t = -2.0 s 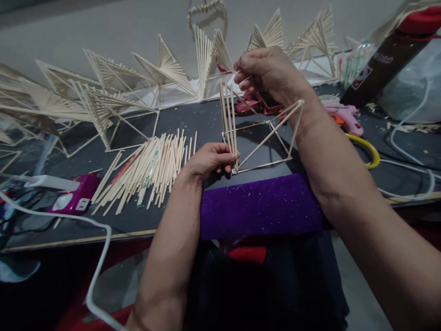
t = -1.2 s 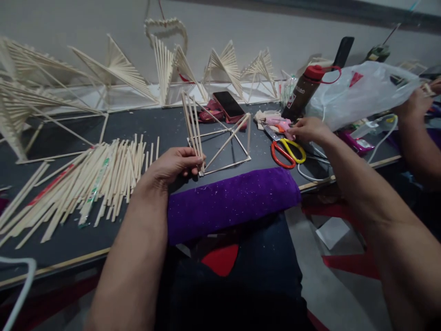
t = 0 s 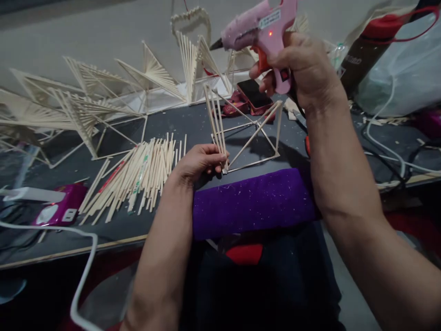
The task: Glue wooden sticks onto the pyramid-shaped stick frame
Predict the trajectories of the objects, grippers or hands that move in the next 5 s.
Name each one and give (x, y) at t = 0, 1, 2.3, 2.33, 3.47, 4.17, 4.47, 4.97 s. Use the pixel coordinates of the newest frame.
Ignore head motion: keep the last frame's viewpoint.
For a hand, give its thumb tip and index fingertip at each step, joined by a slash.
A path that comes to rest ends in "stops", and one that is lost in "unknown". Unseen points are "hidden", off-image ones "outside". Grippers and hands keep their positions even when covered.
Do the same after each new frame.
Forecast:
pink hot glue gun: (265, 32) (257, 68) (254, 69) (254, 68) (338, 88) (320, 113) stops
right hand: (270, 63)/(259, 56) (260, 74)/(257, 89) (256, 77)/(255, 89) (256, 76)/(255, 89) (336, 90)/(337, 98) (232, 86)/(229, 87) (219, 90)/(223, 98) (215, 91)/(223, 99)

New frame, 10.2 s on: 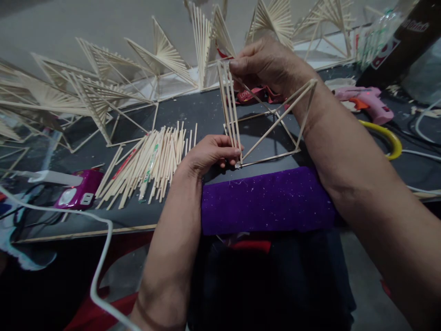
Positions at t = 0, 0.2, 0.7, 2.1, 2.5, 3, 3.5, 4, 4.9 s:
right hand: (231, 70)/(237, 80) (231, 71)/(236, 80) (231, 70)/(237, 81) (232, 70)/(236, 80) (232, 69)/(236, 81) (232, 69)/(237, 79) (235, 71)/(238, 79) (233, 68)/(241, 78) (233, 69)/(247, 78)

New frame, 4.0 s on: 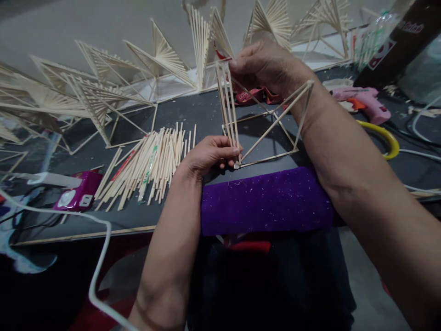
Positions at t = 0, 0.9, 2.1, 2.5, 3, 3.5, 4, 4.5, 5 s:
left hand: (242, 153)/(240, 153) (242, 153)/(241, 153) (243, 153)/(243, 151) (243, 153)/(243, 151) (246, 148)/(246, 146) (247, 148)/(244, 148) stops

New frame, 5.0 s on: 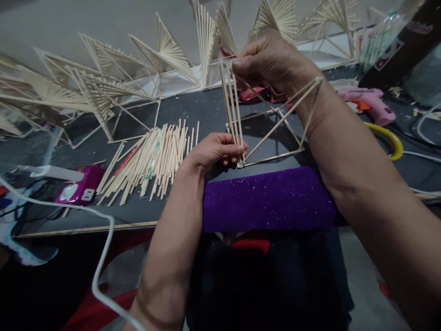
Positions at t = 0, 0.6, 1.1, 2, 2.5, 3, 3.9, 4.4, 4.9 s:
pink hot glue gun: (367, 100) (367, 100) (367, 100) (367, 100) (367, 100) (374, 93) (333, 156) (289, 168) (286, 166)

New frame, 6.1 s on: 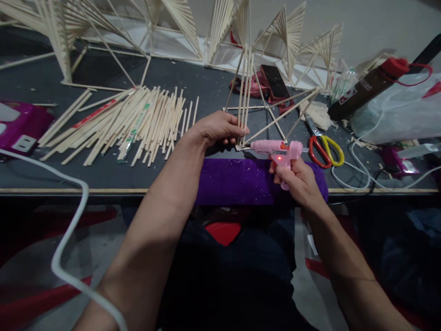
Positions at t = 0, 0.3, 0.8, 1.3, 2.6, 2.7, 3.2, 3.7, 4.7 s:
right hand: (277, 167)/(273, 168) (277, 167)/(273, 168) (277, 168)/(274, 167) (278, 169)/(274, 168) (276, 169)/(277, 175) (276, 168)/(278, 176) (277, 167)/(277, 172) (276, 168)/(276, 170) (276, 170)/(273, 176)

